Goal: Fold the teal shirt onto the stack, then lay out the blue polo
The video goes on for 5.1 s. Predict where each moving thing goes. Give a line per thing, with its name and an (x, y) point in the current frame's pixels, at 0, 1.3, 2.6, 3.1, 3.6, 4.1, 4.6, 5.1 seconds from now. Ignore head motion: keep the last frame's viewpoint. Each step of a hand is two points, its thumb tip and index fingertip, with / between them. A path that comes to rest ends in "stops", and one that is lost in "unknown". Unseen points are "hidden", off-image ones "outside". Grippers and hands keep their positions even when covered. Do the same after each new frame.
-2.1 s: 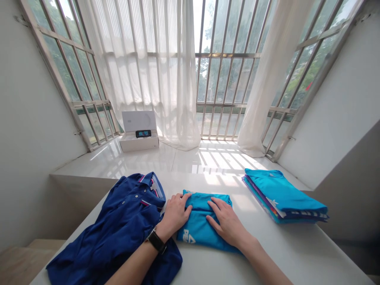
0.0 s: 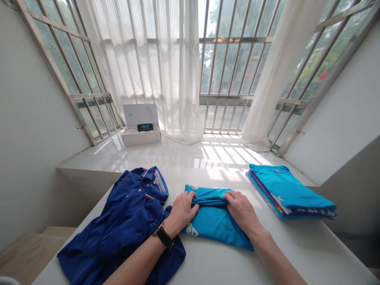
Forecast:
left hand: (197, 203)/(197, 199) (193, 204)/(193, 202) (203, 213)/(202, 208) (194, 204)/(197, 204) (189, 204)/(194, 206) (198, 212)/(190, 207) (195, 213)/(188, 204) (193, 212)/(186, 211)
right hand: (232, 202)/(223, 199) (234, 210)/(226, 211) (225, 200)/(226, 206) (206, 215)/(208, 196) unknown

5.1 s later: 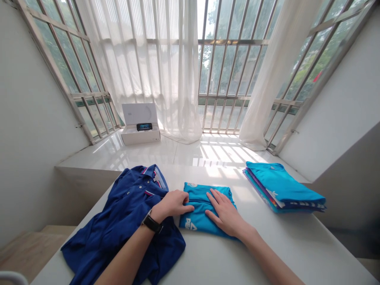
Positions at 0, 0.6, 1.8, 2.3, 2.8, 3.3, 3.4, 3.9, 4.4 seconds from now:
teal shirt with white logo: (207, 209) (207, 209) (210, 210) (211, 213) (215, 222) (223, 272) (222, 278) outside (254, 251)
left hand: (193, 208)/(186, 207) (195, 208)/(198, 206) (197, 200)/(200, 200) (200, 206)/(201, 208) (247, 271)/(231, 211) outside/(243, 277) outside (253, 279)/(241, 259) (243, 207)/(243, 201)
right hand: (205, 211)/(206, 194) (207, 212)/(206, 200) (219, 204)/(221, 206) (219, 201)/(219, 204) (226, 214)/(227, 218) (235, 198)/(229, 199) (241, 201)/(232, 199) outside/(276, 226) (279, 245)/(256, 217)

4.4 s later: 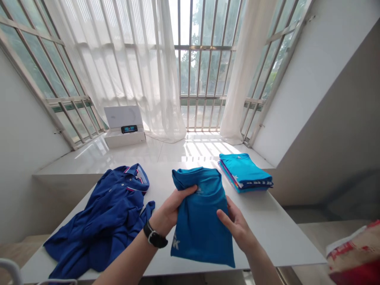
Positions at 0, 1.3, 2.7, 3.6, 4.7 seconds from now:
teal shirt with white logo: (202, 215) (245, 167) stops
dark blue polo shirt: (106, 220) (106, 220) (113, 222) (127, 218) (149, 224)
left hand: (198, 186)/(202, 183) (235, 158)/(232, 157) (139, 199)/(141, 201) (181, 196)/(170, 185) (161, 196)/(176, 196)
right hand: (218, 208)/(210, 194) (261, 165)/(260, 164) (169, 189)/(167, 192) (181, 180)/(183, 178) (181, 196)/(180, 179)

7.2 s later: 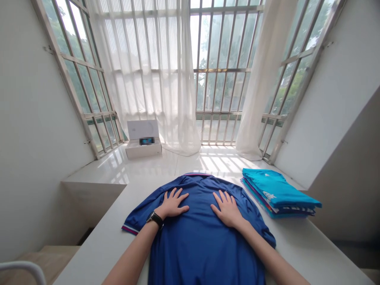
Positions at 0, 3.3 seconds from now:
left hand: (189, 209)/(188, 195) outside/(169, 247)
right hand: (212, 206)/(214, 194) outside/(193, 267)

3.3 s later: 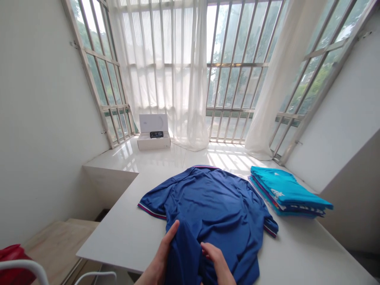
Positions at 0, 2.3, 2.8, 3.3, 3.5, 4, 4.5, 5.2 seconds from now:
dark blue polo shirt: (209, 219) hidden hidden (207, 228) (207, 228) (199, 218) (198, 216) (199, 215)

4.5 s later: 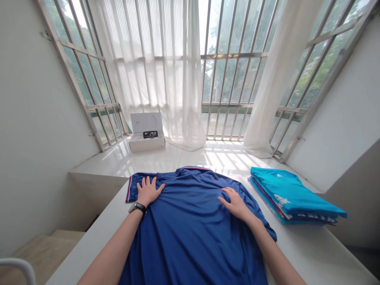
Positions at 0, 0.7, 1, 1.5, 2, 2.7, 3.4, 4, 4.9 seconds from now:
dark blue polo shirt: (193, 226) (194, 225) (192, 227) (186, 235) (185, 226) (179, 220) (180, 224) (177, 225) (177, 226)
left hand: (164, 184)/(155, 177) (196, 190)/(192, 181) (190, 194)/(186, 184) (183, 205)/(177, 194) (199, 191)/(196, 181) unknown
right hand: (220, 197)/(220, 190) (224, 199)/(225, 190) (235, 193)/(236, 187) (240, 195)/(238, 198) (238, 195)/(237, 197) (244, 193)/(239, 181) (236, 193)/(244, 188) (232, 192)/(234, 189) (244, 192)/(244, 189)

